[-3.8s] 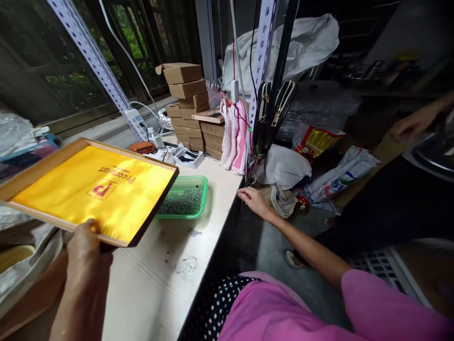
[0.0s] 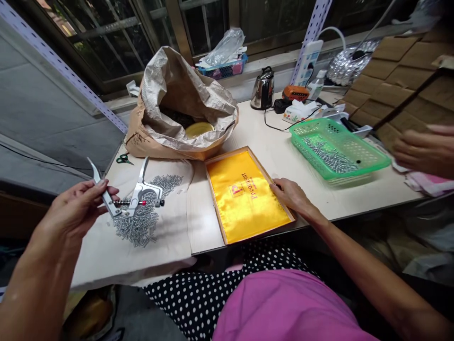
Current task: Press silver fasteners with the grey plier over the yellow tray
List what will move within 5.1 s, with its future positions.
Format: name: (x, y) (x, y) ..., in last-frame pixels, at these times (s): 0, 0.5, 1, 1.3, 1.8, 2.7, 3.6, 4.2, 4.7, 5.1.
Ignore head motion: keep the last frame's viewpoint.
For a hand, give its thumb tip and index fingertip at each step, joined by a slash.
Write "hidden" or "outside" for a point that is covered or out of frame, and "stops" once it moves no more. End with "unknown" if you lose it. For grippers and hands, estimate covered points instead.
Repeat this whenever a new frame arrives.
yellow tray: (246, 193) (247, 196) (247, 196) (247, 196) (264, 188) (236, 208) stops
grey plier: hidden (247, 217) (245, 208) (250, 188) (197, 206) (214, 211) (215, 217) (217, 214) stops
silver fastener: hidden hidden hidden hidden hidden hidden hidden (154, 203) (212, 225) (215, 227)
right hand: (271, 186)/(271, 191) (280, 160)/(277, 155) (260, 187)/(248, 170) (272, 175)/(259, 160) (280, 166)/(273, 167) (240, 193)/(227, 176) (234, 214)/(232, 217) stops

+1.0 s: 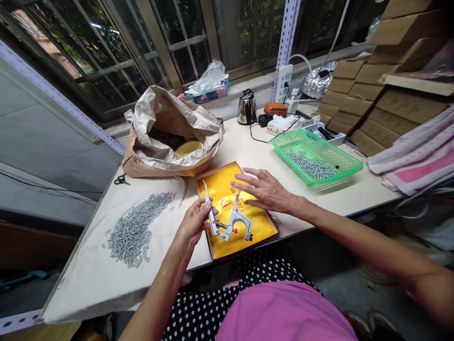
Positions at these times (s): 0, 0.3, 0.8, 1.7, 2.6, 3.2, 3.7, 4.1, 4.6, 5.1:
yellow tray: (235, 209) (235, 209) (254, 199) (226, 222) stops
grey plier: (229, 222) (233, 201) (185, 223) (201, 227) (206, 232) (208, 228) (209, 230) stops
silver fastener: hidden hidden hidden hidden hidden (149, 222) (203, 241) (207, 244) (206, 245) (208, 247)
left hand: (219, 201)/(212, 201) (219, 192)/(214, 196) (166, 221)/(164, 222) (211, 204)/(214, 204) (149, 227)/(152, 229) (151, 223)/(152, 224) (206, 239)/(203, 242) (210, 242)/(207, 247) (212, 243)/(208, 253) (214, 246)/(208, 256)
right hand: (246, 199)/(233, 185) (256, 187)/(243, 174) (266, 177)/(261, 178) (225, 207)/(212, 192) (226, 228)/(224, 231) (226, 226)/(227, 229) (226, 227)/(227, 230) (227, 228)/(227, 231) stops

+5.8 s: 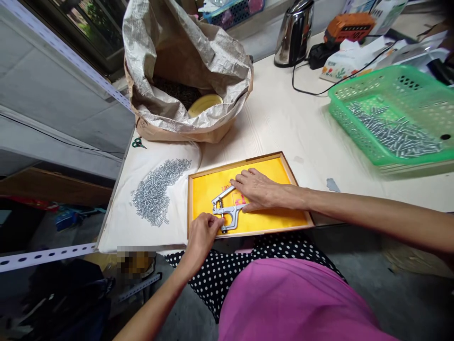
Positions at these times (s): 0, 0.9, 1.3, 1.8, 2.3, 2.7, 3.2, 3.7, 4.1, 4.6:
silver fastener: hidden hidden hidden hidden (178, 175) (220, 206) (220, 207) (219, 214) stops
left hand: (226, 218)/(220, 223) (240, 208)/(237, 198) (230, 206)/(233, 207) (185, 178)/(191, 180) (181, 177)/(183, 176) (219, 205)/(220, 206) (220, 208)/(219, 210) (221, 213)/(219, 218) (220, 213)/(219, 219) (221, 208)/(218, 211)
right hand: (241, 207)/(234, 188) (242, 204)/(236, 192) (241, 182)/(238, 186) (244, 172)/(241, 177) (243, 170)/(241, 174) (245, 170)/(241, 173) (246, 170)/(242, 174) (243, 176)/(240, 178) (246, 211)/(231, 181) (244, 203)/(233, 182)

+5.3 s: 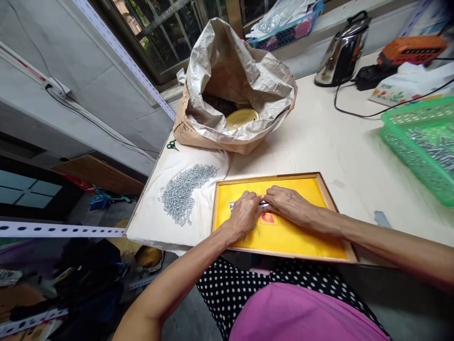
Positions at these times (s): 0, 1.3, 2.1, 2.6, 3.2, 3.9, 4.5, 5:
grey plier: (259, 206) (271, 191) (277, 184) (270, 202) (254, 222) (263, 222) stops
silver fastener: hidden hidden hidden hidden hidden (228, 198) (257, 232) (258, 234)
left hand: (267, 207)/(263, 204) (238, 218)/(238, 216) (248, 237)/(254, 236) (212, 187)/(215, 189) (213, 184)/(216, 186) (229, 198)/(227, 196) (264, 232)/(254, 236) (264, 232)/(254, 238)
right hand: (263, 207)/(267, 206) (305, 175)/(299, 176) (319, 174)/(315, 172) (303, 183)/(298, 183) (270, 196)/(266, 199) (270, 194)/(270, 196) (279, 224)/(281, 223) (284, 221)/(282, 226)

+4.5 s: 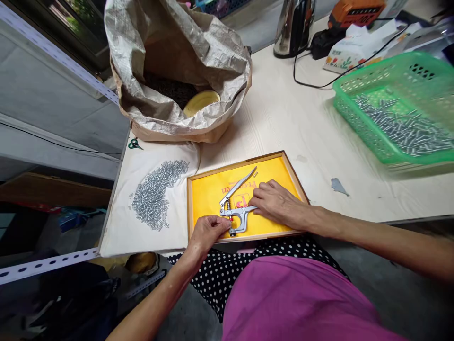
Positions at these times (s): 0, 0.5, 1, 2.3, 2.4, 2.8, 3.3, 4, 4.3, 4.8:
grey plier: (238, 208) (237, 210) (238, 210) (238, 212) (238, 211) (239, 212) (241, 213) (240, 201) (235, 197) (225, 199)
left hand: (236, 222)/(229, 226) (237, 221)/(230, 228) (236, 223)/(232, 229) (232, 225)/(229, 233) (233, 226)/(229, 234) (236, 227)/(229, 235) (235, 227)/(230, 235) (241, 206)/(239, 186) (237, 199)/(234, 189) (216, 208)/(211, 218)
right hand: (250, 210)/(254, 207) (255, 206)/(254, 211) (250, 209)/(253, 208) (247, 180)/(246, 184) (247, 180)/(245, 185) (245, 202)/(243, 187) (259, 218)/(240, 190) (245, 201)/(241, 189) (238, 195)/(240, 192) (236, 198)/(239, 197)

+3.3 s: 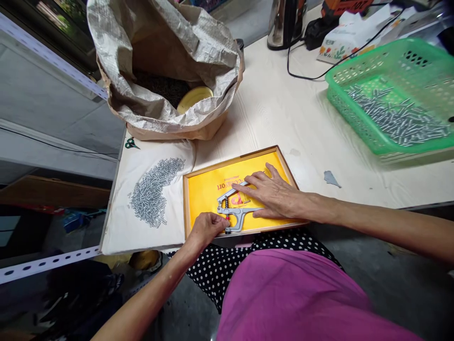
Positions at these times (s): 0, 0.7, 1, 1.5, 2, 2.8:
grey plier: (235, 208) (234, 197) (230, 193) (219, 195) (219, 197) (223, 208)
left hand: (230, 222)/(225, 229) (236, 202)/(233, 182) (232, 195)/(229, 185) (212, 204)/(206, 215) (212, 210)/(208, 215) (176, 173)/(180, 173)
right hand: (253, 212)/(234, 186) (239, 197)/(235, 185) (232, 190)/(234, 188) (230, 194)/(234, 193) (233, 198)/(241, 199) (240, 207)/(245, 210)

